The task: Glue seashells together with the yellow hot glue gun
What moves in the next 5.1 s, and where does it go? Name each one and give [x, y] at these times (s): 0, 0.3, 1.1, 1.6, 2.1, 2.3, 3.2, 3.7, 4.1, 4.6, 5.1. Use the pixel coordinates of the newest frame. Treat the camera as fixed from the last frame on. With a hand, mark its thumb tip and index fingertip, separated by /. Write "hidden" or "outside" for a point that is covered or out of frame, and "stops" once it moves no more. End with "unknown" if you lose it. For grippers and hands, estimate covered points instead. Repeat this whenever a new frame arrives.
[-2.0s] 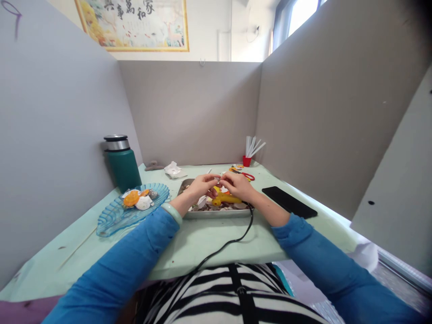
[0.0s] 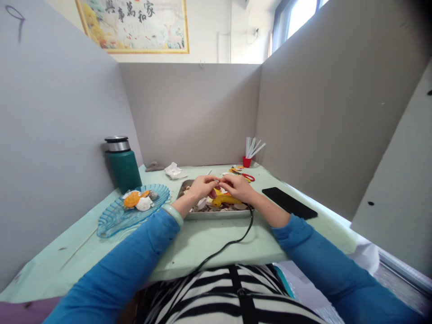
small grey seashell: [219, 182] [219, 182] [219, 181] [218, 182] [219, 183] [219, 183] [219, 183] [218, 183] [219, 182] [191, 173] [152, 188]
left hand: [220, 183]/[222, 184] [220, 184]/[222, 181] [220, 183]/[220, 179] [220, 183]/[218, 179] [221, 184]/[218, 180] [220, 185]/[218, 180] [220, 182]/[217, 180] [219, 179]/[219, 181] [221, 183]/[221, 184] [193, 176]/[191, 173] [153, 186]/[148, 188]

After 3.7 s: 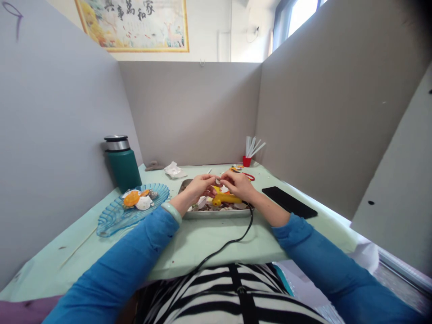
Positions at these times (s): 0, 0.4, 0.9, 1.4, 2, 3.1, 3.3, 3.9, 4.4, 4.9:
yellow hot glue gun: [223, 198] [223, 198] [223, 198] [223, 198] [223, 198] [223, 198] [223, 198] [222, 197] [226, 171] [228, 170]
small grey seashell: [218, 182] [219, 181] [190, 172] [152, 188] [153, 191] stops
left hand: [219, 178]/[219, 181] [221, 182]/[221, 183] [193, 175]/[191, 172] [152, 186]/[148, 187] [201, 189]/[202, 189] [214, 181]/[212, 179] [216, 183]/[216, 182] [207, 182]/[205, 187] [202, 183]/[202, 187] [205, 186]/[204, 190]
right hand: [222, 181]/[222, 182] [222, 181]/[224, 183] [222, 181]/[223, 183] [222, 180]/[224, 184] [221, 185]/[223, 187] [220, 189]/[222, 189] [221, 185]/[223, 189] [224, 205]/[224, 193] [225, 175]/[225, 179] [224, 178]/[228, 180]

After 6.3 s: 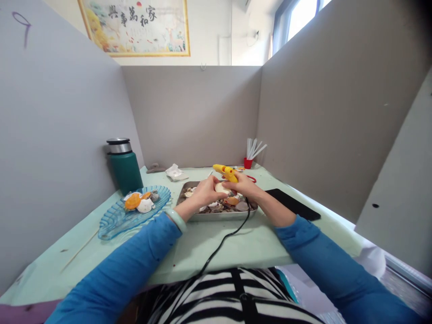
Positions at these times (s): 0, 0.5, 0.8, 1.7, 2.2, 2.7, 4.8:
cream scallop shell: [221, 188] [218, 185] [210, 181] stops
left hand: [227, 196]/[218, 185] [219, 187]/[219, 190] [210, 185]/[210, 185] stops
right hand: [224, 184]/[223, 179] [224, 180]/[224, 179] [223, 183]/[227, 186] [221, 189]/[224, 190] [222, 190]/[223, 190] unknown

